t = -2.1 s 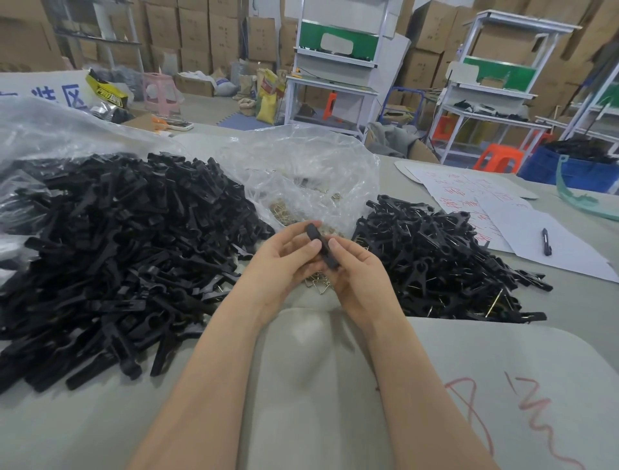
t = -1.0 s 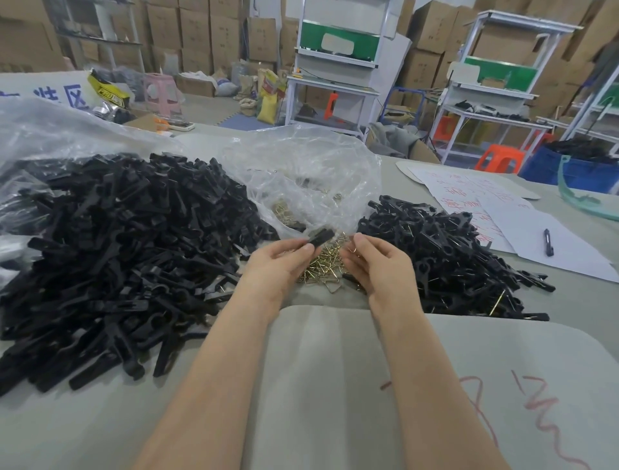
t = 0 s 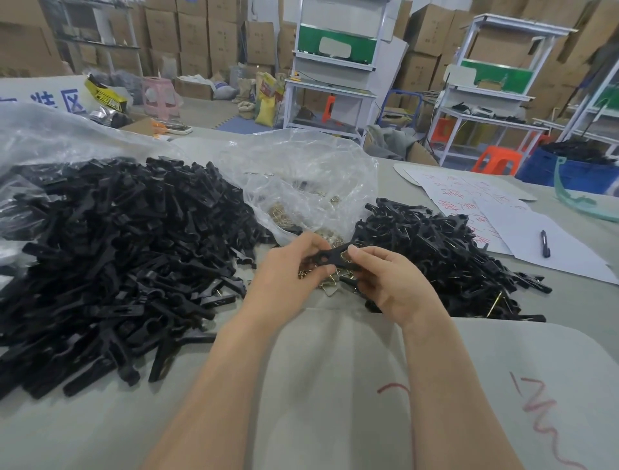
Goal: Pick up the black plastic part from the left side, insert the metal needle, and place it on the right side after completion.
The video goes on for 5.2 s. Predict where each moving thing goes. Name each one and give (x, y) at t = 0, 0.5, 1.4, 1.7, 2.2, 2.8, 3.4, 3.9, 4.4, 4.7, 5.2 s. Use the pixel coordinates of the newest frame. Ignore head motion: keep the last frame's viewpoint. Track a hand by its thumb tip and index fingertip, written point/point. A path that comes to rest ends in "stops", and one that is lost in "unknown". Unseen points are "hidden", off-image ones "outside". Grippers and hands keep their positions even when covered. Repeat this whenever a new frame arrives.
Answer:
black plastic clip: (335, 256) (346, 252) (322, 264) (370, 245) (460, 208) stops
black plastic clip: hidden hidden hidden hidden hidden (249, 253) (302, 248) (297, 255) (308, 251) (308, 249) (276, 239)
left hand: (333, 267)/(333, 252) (346, 261)/(342, 246) (333, 268)/(332, 245) (220, 224)/(225, 217) (180, 238)/(186, 223) (212, 228)/(216, 217) (299, 247)/(296, 249) (292, 241)/(289, 241) (298, 252)/(303, 246) (296, 251)/(305, 245) (280, 243)/(279, 236)
right hand: (344, 250)/(345, 258) (358, 230)/(313, 260) (327, 249)/(331, 250) (403, 213)/(446, 185) (233, 260)/(231, 257) (254, 261)/(252, 257) (299, 260)/(299, 255) (294, 269)/(297, 265) (319, 253)/(317, 237) (321, 255)/(313, 241) (296, 272)/(293, 257)

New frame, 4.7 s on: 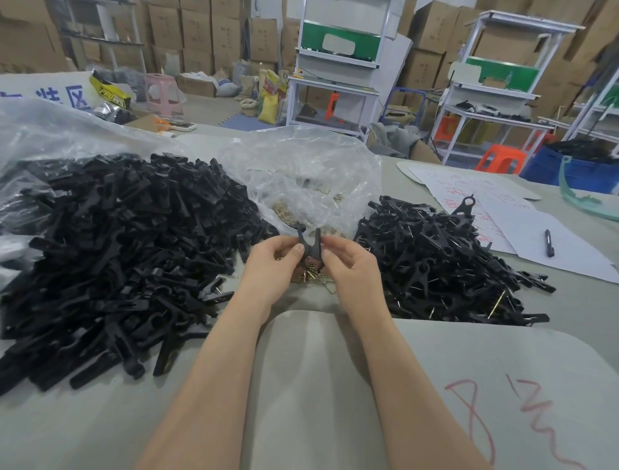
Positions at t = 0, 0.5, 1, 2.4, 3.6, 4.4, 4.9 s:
black plastic clip: (310, 246) (279, 236) (277, 240) (305, 247) (310, 245) (274, 224) (294, 235)
left hand: (299, 248)/(308, 242) (283, 240)/(282, 233) (275, 238)/(273, 229) (300, 248)/(302, 242) (305, 250)/(306, 244) (274, 224)/(284, 237) (297, 246)/(296, 241)
right hand: (324, 252)/(316, 238) (299, 269)/(296, 254) (292, 282)/(296, 283) (318, 251)/(316, 237) (316, 253)/(321, 239) (304, 277)/(311, 267) (348, 252)/(340, 257)

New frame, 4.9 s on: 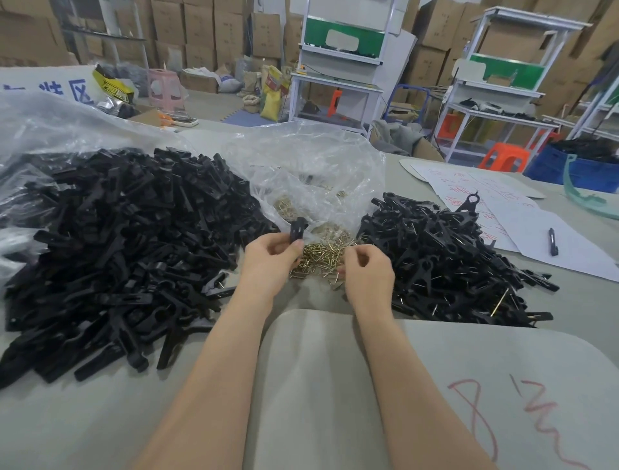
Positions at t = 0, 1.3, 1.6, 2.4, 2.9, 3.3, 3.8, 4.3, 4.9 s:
black plastic clip: (297, 231) (321, 252) (325, 253) (343, 246) (340, 252) (339, 258) (410, 202) hidden hidden
left hand: (300, 242)/(299, 236) (318, 263)/(322, 250) (321, 264)/(326, 248) (344, 260)/(345, 241) (344, 262)/(337, 248) (345, 267)/(344, 250) (305, 230)/(288, 208) (195, 230)/(198, 220) (203, 230)/(201, 215)
right hand: (351, 248)/(343, 253) (338, 237)/(335, 246) (338, 242)/(338, 246) (350, 228)/(331, 244) (342, 233)/(318, 248) (337, 242)/(317, 256) (395, 196)/(395, 188) (247, 262)/(261, 247) (248, 245)/(254, 245)

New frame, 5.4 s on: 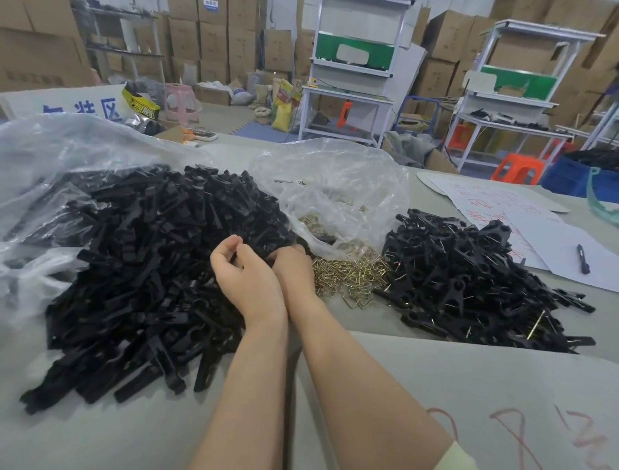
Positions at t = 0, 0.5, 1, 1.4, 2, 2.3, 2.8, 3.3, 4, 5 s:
black plastic clip: hidden (338, 245) (359, 256) (356, 265) (347, 263) (349, 254) (343, 255) (344, 254) (340, 261) (331, 244)
left hand: (240, 248)/(237, 235) (329, 249)/(335, 248) (333, 258)/(320, 256) (339, 256)/(332, 265) (328, 267)/(328, 261) (331, 263)/(332, 260) (330, 262)/(330, 251) (340, 261)/(339, 251) (334, 252)/(334, 249) (321, 251)/(322, 250)
right hand: (269, 265)/(272, 263) (338, 252)/(327, 261) (347, 265)/(360, 241) (353, 258)/(361, 238) (350, 267)/(345, 240) (344, 260)/(351, 252) (345, 263)/(345, 249) (348, 262)/(344, 250) (349, 260)/(351, 258) (355, 279)/(353, 275)

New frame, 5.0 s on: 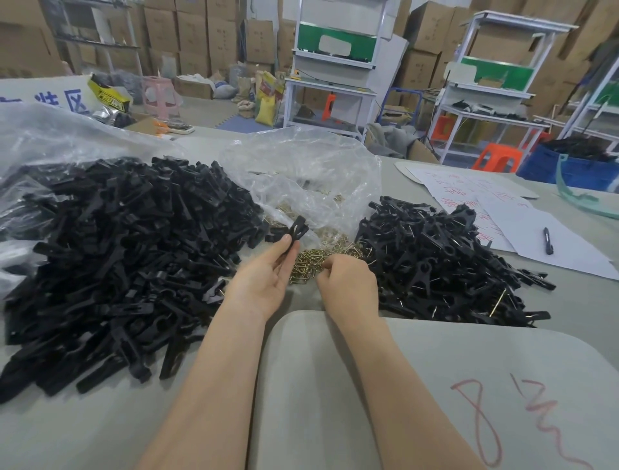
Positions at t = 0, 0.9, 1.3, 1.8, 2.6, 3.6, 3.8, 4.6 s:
black plastic clip: (297, 231) (326, 249) (333, 252) (347, 257) (334, 257) (563, 233) stops
left hand: (291, 239)/(293, 239) (323, 259)/(324, 242) (332, 260)/(331, 244) (350, 272)/(345, 260) (337, 267)/(334, 261) (217, 235)/(217, 223) (221, 236)/(222, 223) (315, 250)/(319, 240)
right hand: (327, 266)/(326, 263) (344, 243)/(346, 238) (344, 248)/(349, 246) (346, 239)/(311, 256) (351, 224)/(311, 261) (285, 253)/(279, 233) (280, 244)/(275, 235) (334, 236)/(325, 231)

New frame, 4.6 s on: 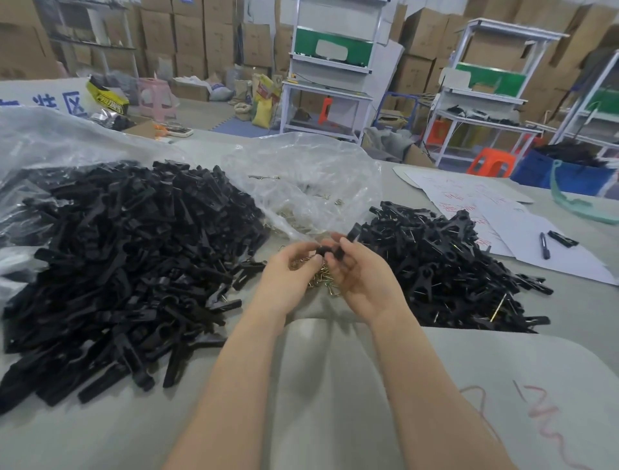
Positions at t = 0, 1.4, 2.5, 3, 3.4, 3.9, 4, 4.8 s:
black plastic clip: (330, 252) (310, 244) (287, 229) (299, 234) (323, 246) (332, 254) (332, 255) (347, 254)
left hand: (317, 256)/(321, 245) (304, 249)/(304, 235) (286, 234)/(292, 233) (296, 240)/(301, 240) (321, 254)/(320, 239) (328, 268)/(333, 252) (326, 268)/(330, 251) (345, 266)/(343, 250)
right hand: (336, 241)/(328, 237) (322, 253)/(317, 239) (325, 278)/(334, 270) (340, 252)/(336, 244) (363, 241)/(360, 231) (350, 247)/(349, 246) (349, 248)/(348, 248) (362, 243)/(340, 255)

